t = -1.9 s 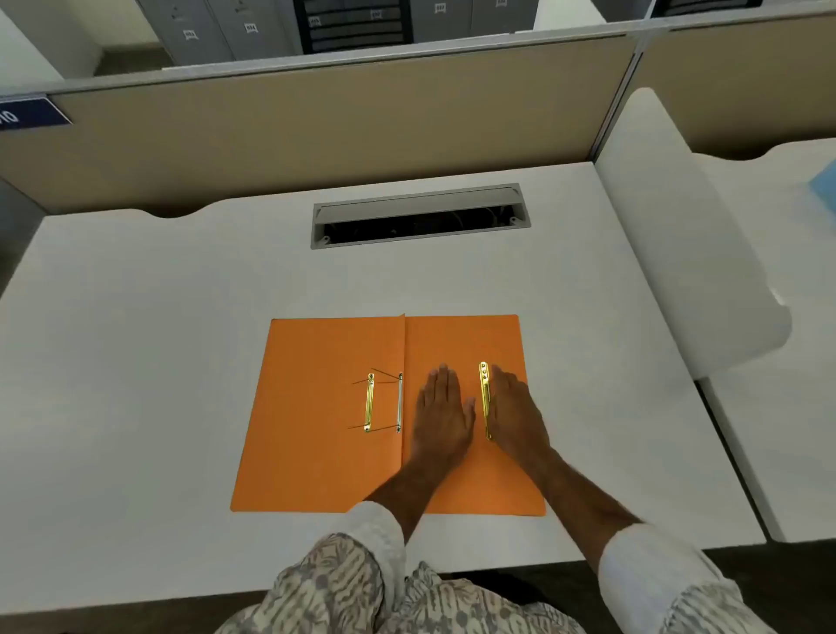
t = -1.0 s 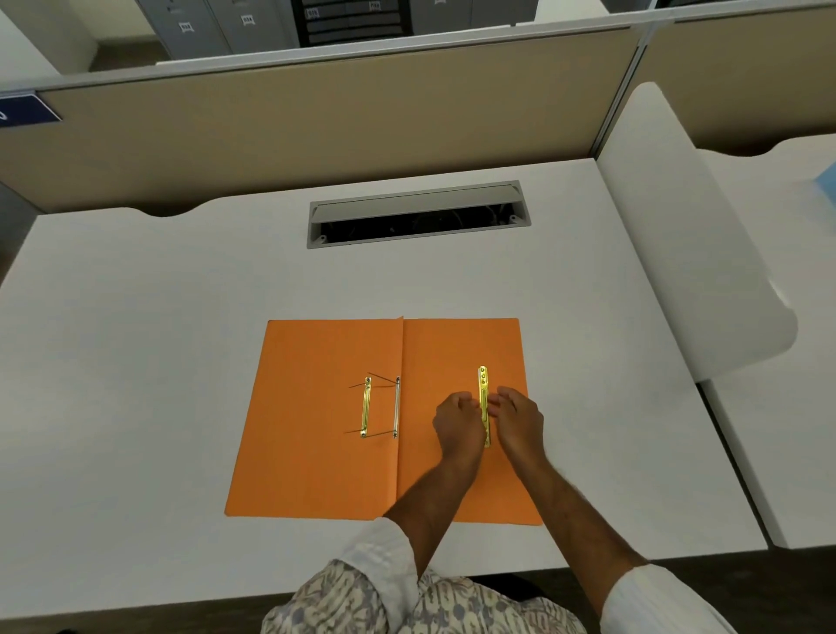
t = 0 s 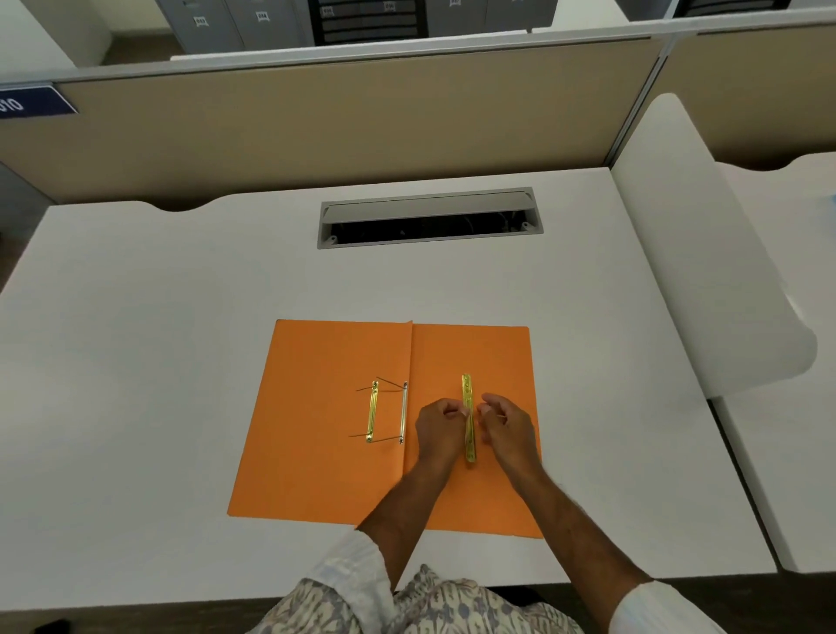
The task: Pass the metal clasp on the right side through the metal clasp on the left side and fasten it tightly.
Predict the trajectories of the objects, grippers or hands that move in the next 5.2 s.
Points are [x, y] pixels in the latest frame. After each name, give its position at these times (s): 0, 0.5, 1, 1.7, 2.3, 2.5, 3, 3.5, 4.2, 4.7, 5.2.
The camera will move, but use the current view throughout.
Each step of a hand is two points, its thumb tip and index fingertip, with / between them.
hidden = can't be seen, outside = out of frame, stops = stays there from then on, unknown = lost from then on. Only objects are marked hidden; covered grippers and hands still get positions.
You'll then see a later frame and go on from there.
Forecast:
gold metal clasp bar: [469, 418] [420, 410] [362, 395] [367, 397] [372, 396] [372, 397] [370, 396] [371, 397] [373, 399] [373, 399] [381, 408]
left hand: [461, 414]/[470, 413] [421, 407]/[419, 398] [372, 395]/[369, 388] [372, 398]/[372, 393] [375, 400]/[376, 396] [375, 399]/[376, 397] [377, 398]/[376, 393] [379, 398]/[376, 392] [381, 399]/[379, 394] [380, 397]/[377, 391] [390, 407]/[386, 400]
right hand: [487, 406]/[484, 395] [430, 402]/[426, 399] [391, 379]/[384, 370] [384, 383]/[377, 380] [388, 383]/[378, 381] [388, 384]/[379, 379] [376, 448]/[378, 430] [384, 431]/[380, 428] [387, 425]/[380, 422] [385, 430]/[378, 425] [402, 424]/[401, 402]

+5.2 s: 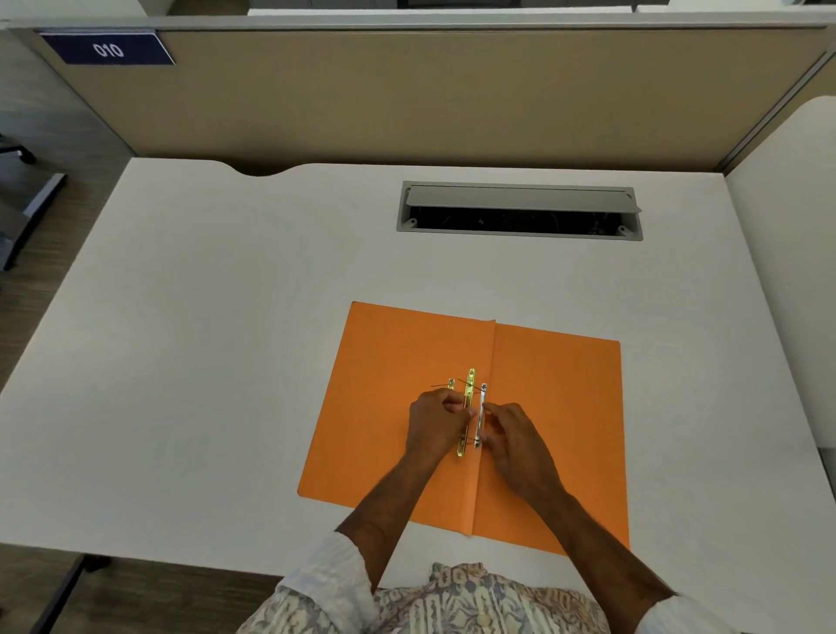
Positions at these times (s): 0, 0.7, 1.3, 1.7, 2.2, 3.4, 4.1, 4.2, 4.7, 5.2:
gold metal clasp bar: [466, 412] [487, 420] [497, 421] [502, 415] [502, 412] [503, 415] [500, 424] stops
left hand: [473, 410]/[468, 402] [478, 416]/[475, 415] [484, 393]/[487, 389] [481, 386]/[486, 383] [484, 380]/[489, 379] [476, 389]/[482, 390] [476, 451]/[482, 453] [475, 454]/[481, 456] [478, 457]/[478, 459] [483, 454]/[485, 470]
right hand: [483, 430]/[483, 406] [472, 461]/[483, 410] [473, 460]/[489, 401] [473, 457]/[493, 391] [473, 460]/[494, 395] [474, 456]/[494, 391] [480, 452]/[490, 394] [486, 444]/[490, 393] [478, 444]/[490, 395] [476, 443]/[491, 394]

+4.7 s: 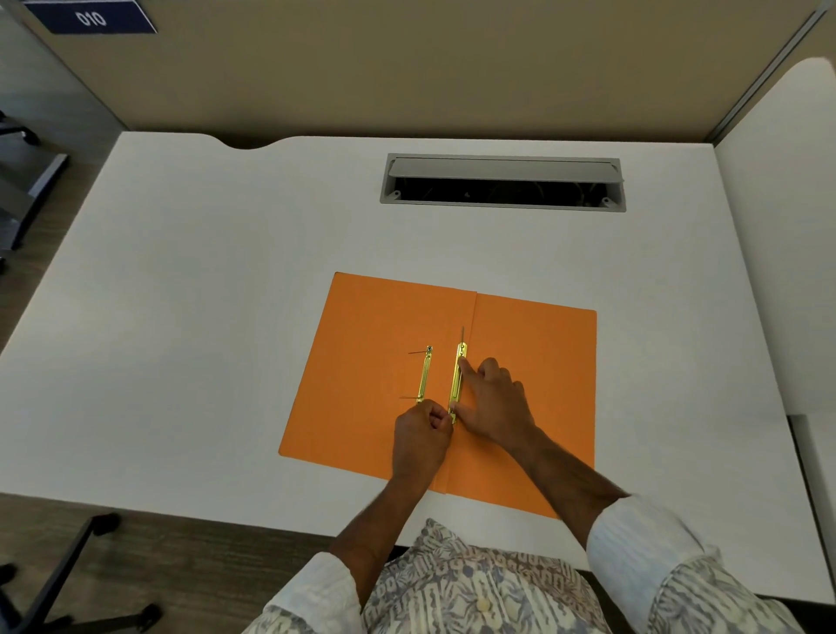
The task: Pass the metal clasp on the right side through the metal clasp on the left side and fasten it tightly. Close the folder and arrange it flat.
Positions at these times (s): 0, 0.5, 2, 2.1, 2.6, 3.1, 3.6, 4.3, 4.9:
orange folder: [455, 386] [455, 386] [437, 379] [429, 375] [412, 373] [450, 377] [502, 376] stops
gold metal clasp bar: [457, 382] [457, 383] [415, 373] [415, 373] [415, 373] [415, 373] hidden hidden hidden
left hand: [448, 419]/[448, 420] [453, 416]/[455, 431] [288, 427]/[258, 427] [278, 422]/[254, 428] [243, 397]/[250, 403] [368, 409]/[366, 427] [528, 426]/[519, 444] [589, 436]/[574, 429] [519, 457]/[509, 420]
right hand: [450, 407]/[464, 361] [448, 406]/[465, 360] [428, 447]/[440, 384] [422, 442]/[433, 379] [415, 436]/[424, 379] [450, 454]/[456, 419] [544, 462]/[543, 433] [567, 466]/[588, 409] [558, 464]/[561, 420]

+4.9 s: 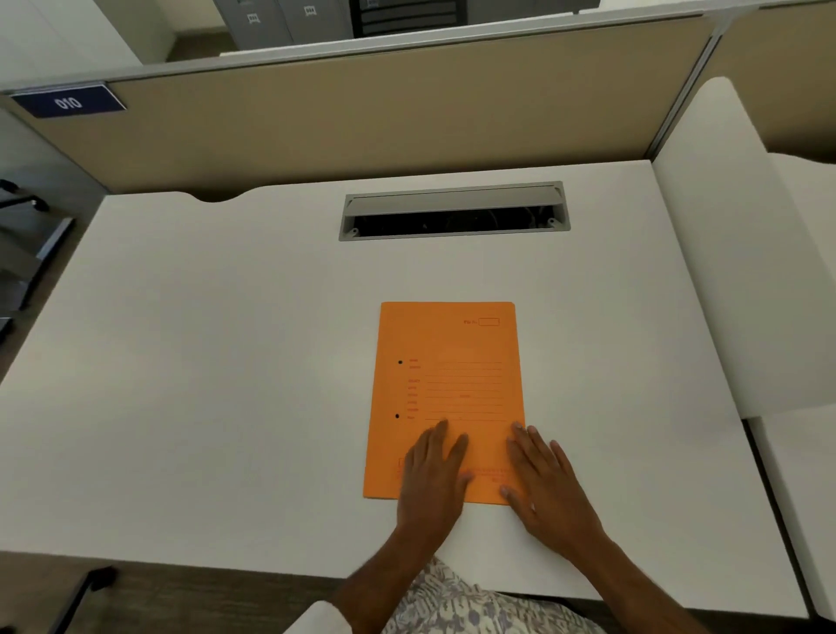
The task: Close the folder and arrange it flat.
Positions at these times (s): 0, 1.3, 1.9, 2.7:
orange folder: [447, 399] [284, 332] [268, 271] [265, 232]
left hand: [472, 479]/[462, 443] [284, 399]/[274, 366] [253, 303]/[264, 327] [255, 270]/[259, 275]
right hand: [507, 485]/[511, 439] [313, 400]/[338, 376] [297, 362]/[314, 319] [302, 290]/[316, 271]

